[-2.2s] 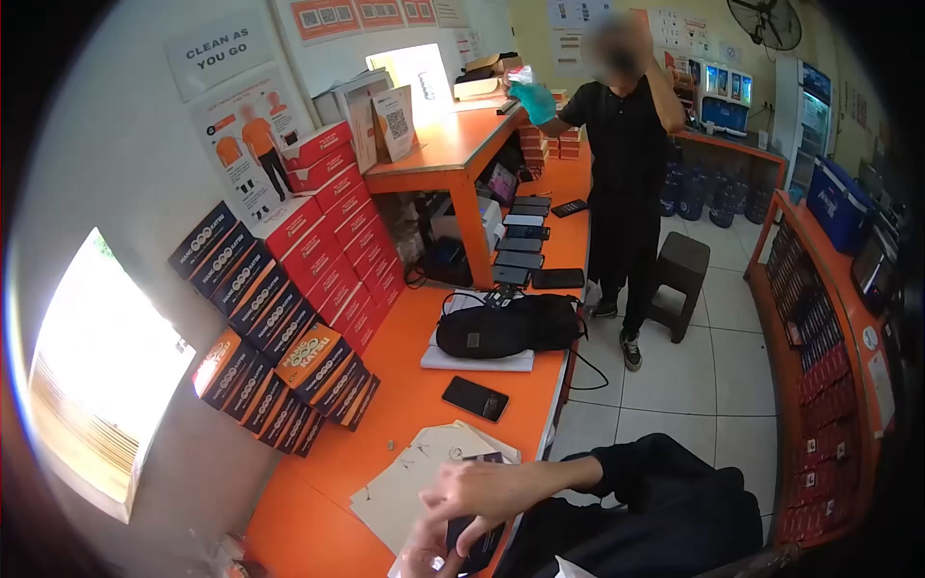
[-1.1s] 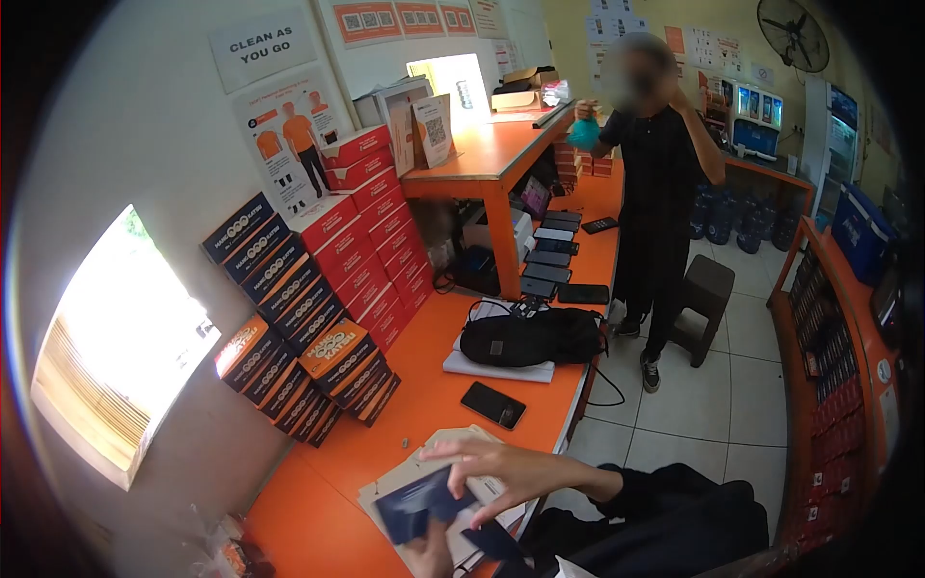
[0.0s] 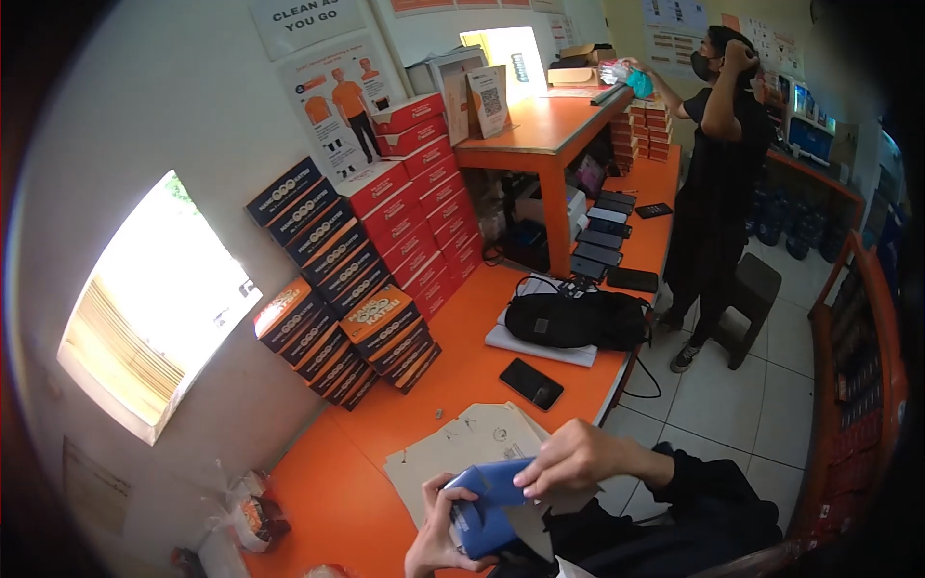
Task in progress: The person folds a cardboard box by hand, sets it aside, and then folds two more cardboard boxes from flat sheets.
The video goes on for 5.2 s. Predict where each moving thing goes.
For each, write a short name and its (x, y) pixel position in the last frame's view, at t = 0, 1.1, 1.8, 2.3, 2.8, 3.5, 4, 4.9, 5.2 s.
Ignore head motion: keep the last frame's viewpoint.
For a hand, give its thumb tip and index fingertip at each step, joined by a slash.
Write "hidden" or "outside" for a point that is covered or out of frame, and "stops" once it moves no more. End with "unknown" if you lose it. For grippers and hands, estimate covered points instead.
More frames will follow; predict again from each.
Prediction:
blue and orange cardboard box: (488, 506) (434, 479) (507, 488) (513, 511) (375, 502) (271, 294) stops
blue and orange cardboard box: (455, 455) (455, 455) (455, 455) (455, 455) (455, 455) (455, 455) (455, 455) (419, 494) (487, 477)
left hand: (504, 558)/(471, 489) (421, 500)/(464, 477) (471, 473)/(495, 463) (503, 517)/(488, 490) (427, 514)/(368, 513) (249, 318)/(245, 335) (334, 458)/(311, 437) (450, 528)/(436, 509) (480, 540)/(469, 518)
right hand: (541, 496)/(519, 501) (478, 505)/(454, 458) (498, 502)/(496, 462) (519, 534)/(509, 477) (423, 521)/(409, 443) (439, 507)/(435, 493) (495, 531)/(468, 523) (465, 496)/(448, 493) (484, 499)/(463, 472)

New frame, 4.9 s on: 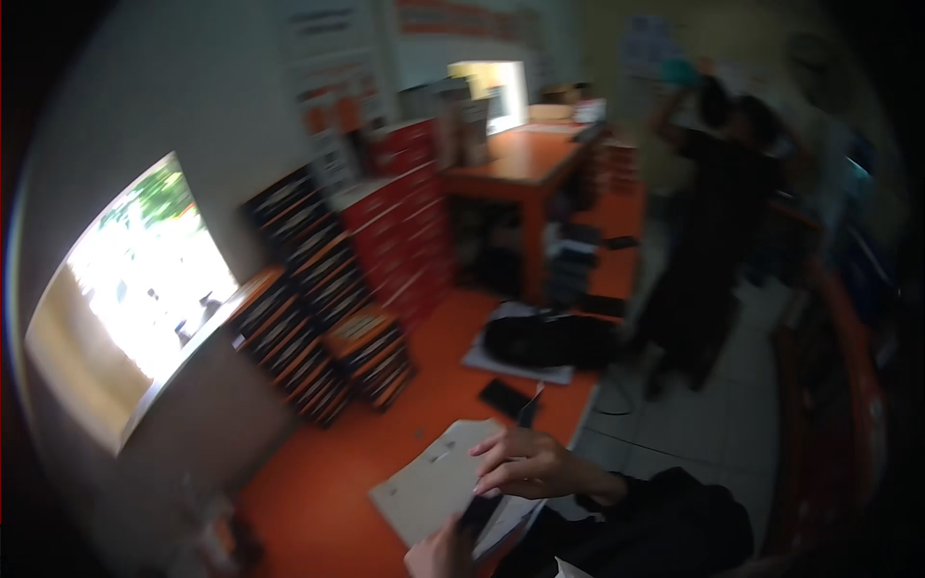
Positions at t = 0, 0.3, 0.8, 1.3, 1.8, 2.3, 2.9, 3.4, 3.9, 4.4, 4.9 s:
blue and orange cardboard box: (451, 491) (488, 474) (481, 457) (540, 442) (639, 230) (654, 331) (592, 502) (604, 472) (580, 462) (554, 464) (574, 474)
left hand: (472, 530)/(455, 513) (496, 543)/(480, 523) (496, 516)/(499, 505) (556, 469)/(559, 450) (785, 417)/(771, 420) (747, 512)/(758, 490) (636, 483)/(628, 468) (628, 464)/(612, 460) (615, 460)/(583, 461) (596, 462)/(585, 448) (631, 453)/(625, 453)
right hand: (494, 490)/(481, 487) (509, 494)/(481, 472) (521, 493)/(517, 480) (597, 475)/(572, 439) (667, 246)/(677, 227) (725, 330)/(721, 319) (831, 447)/(854, 366) (691, 519)/(689, 505) (674, 496)/(674, 487) (671, 484)/(671, 474) (673, 459)/(676, 445)

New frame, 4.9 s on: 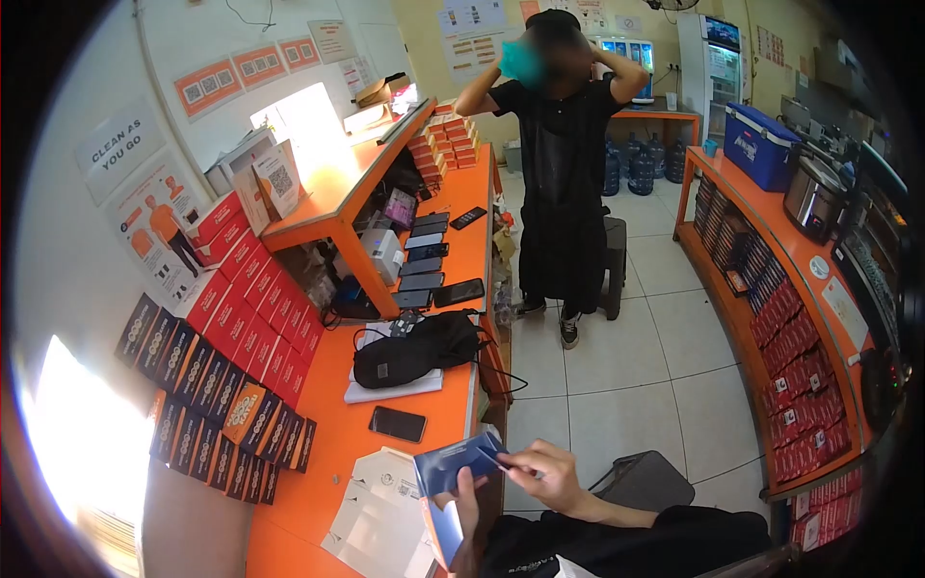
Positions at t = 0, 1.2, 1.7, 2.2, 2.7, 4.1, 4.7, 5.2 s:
blue and orange cardboard box: (455, 484) (438, 503) (473, 505) (450, 519) (397, 528) (365, 462) (333, 482) (369, 490)
left hand: (463, 470)/(465, 468) (468, 487)/(464, 477) (486, 494)/(476, 481) (489, 480)/(481, 477) (432, 503)/(417, 484) (370, 493)/(359, 473) (360, 488)/(337, 475) (365, 494)/(338, 486)
right hand: (510, 468)/(505, 455) (715, 571)/(695, 576) (545, 491)/(538, 477) (520, 487)/(516, 476) (433, 499)/(437, 471) (357, 450)/(352, 436) (388, 501)/(376, 482) (436, 416)/(420, 373)

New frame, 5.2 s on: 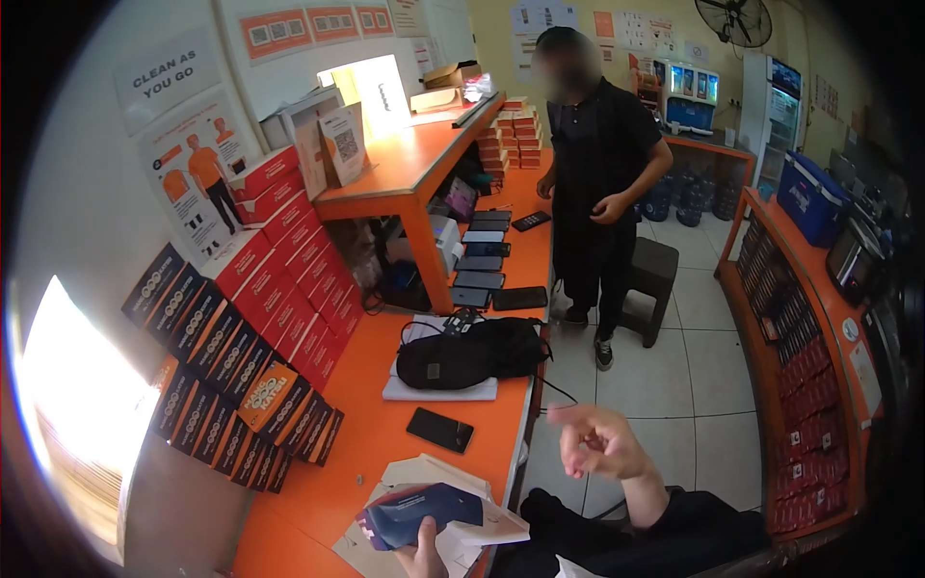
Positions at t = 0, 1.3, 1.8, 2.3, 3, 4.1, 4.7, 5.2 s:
blue and orange cardboard box: (431, 516) (526, 450) (510, 442) (522, 435) (496, 442) (500, 445) (520, 409) (459, 407)
left hand: (428, 522)/(389, 507) (513, 458)/(518, 449) (480, 447)/(486, 454) (499, 445)/(485, 438) (516, 417)/(500, 408) (516, 434)/(502, 433) (542, 415)/(537, 402) (476, 411)/(464, 397)
right hand: (575, 455)/(557, 403) (752, 415)/(724, 451) outside (570, 410)/(562, 396) (553, 407)/(544, 392) (559, 426)/(546, 417) (572, 411)/(567, 404) (598, 358)/(589, 348)

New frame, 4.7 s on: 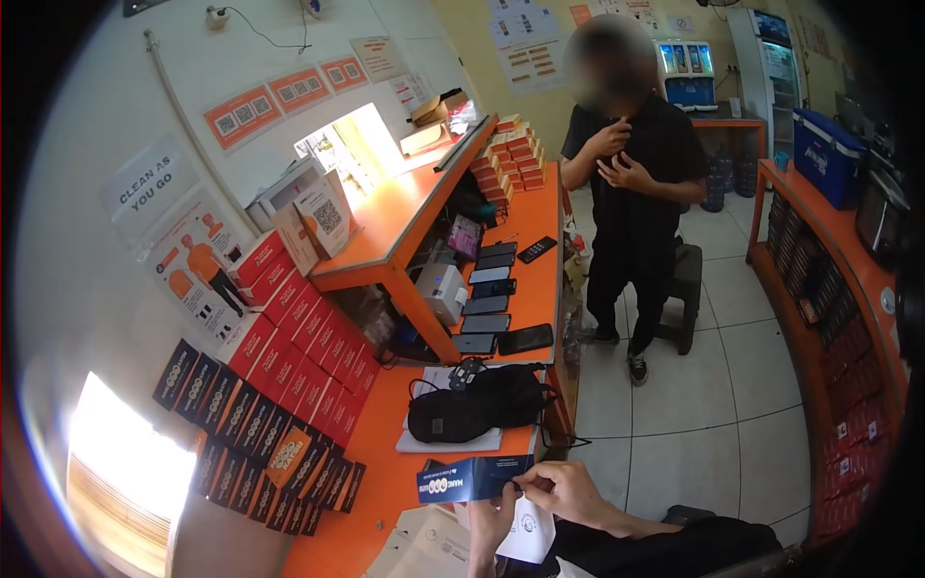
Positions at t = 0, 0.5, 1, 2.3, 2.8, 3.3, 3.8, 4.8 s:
blue and orange cardboard box: (477, 484) (429, 477) (470, 491) (481, 502) (484, 501) (479, 498) (504, 475) (491, 524)
left hand: (507, 486)/(503, 473) (445, 481)/(434, 468) (478, 495)/(480, 482) (501, 519)/(496, 499) (501, 518)/(495, 498) (498, 514)/(496, 498) (471, 522)/(467, 492) (475, 548)/(496, 458)
right hand: (522, 491)/(520, 482) (542, 443)/(532, 433) (502, 509)/(497, 487) (507, 521)/(511, 510) (507, 522)/(512, 510) (508, 520)/(509, 508) (529, 497)/(529, 485) (542, 518)/(536, 516)

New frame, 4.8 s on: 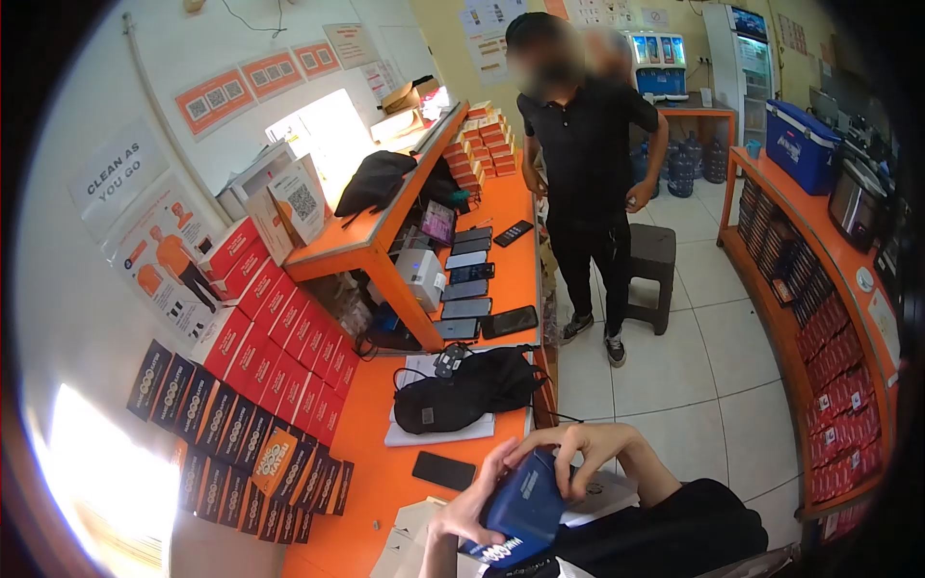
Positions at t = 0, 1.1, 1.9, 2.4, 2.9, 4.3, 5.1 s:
blue and orange cardboard box: (520, 510) (495, 497) (541, 530) (463, 496) (456, 486) (455, 492) (506, 524)
left hand: (508, 538)/(512, 440) (520, 531)/(470, 480) (535, 537)/(469, 469) (423, 498)/(455, 478) (426, 501)/(471, 478) (420, 508)/(461, 482) (491, 517)/(452, 488)
right hand: (576, 495)/(567, 495) (547, 494)/(509, 486) (523, 501)/(517, 498) (515, 517)/(494, 509) (497, 507)/(477, 477) (535, 445)/(507, 432) (478, 508)/(478, 477)

